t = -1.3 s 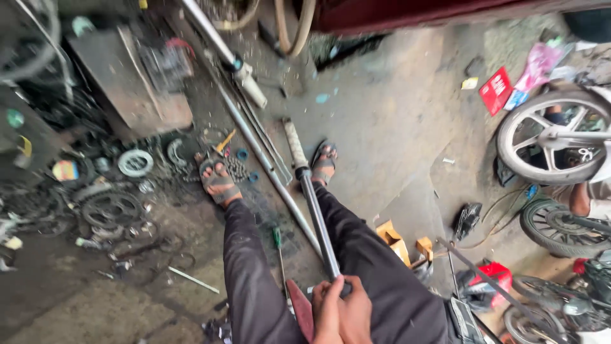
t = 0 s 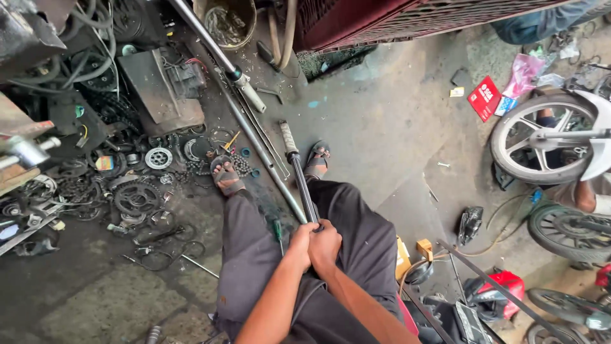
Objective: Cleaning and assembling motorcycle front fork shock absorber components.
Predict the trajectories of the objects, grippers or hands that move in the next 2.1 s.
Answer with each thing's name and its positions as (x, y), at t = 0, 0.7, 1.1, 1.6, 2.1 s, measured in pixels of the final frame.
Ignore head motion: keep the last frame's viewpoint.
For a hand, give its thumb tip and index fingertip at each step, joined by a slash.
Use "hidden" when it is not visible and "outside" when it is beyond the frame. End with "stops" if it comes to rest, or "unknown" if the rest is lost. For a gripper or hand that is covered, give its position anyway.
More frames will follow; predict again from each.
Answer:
motorcycle fork leg with chrome tube: (298, 172) (293, 188) (296, 186) (294, 178) (286, 197)
left hand: (315, 223)/(318, 225) (305, 241)/(314, 243) (312, 251)/(318, 255) (320, 227)/(315, 235) (302, 230)/(304, 232)
right hand: (311, 225)/(318, 219) (305, 252)/(314, 239) (308, 260)/(315, 246) (313, 263)/(317, 259) (316, 313)/(312, 306)

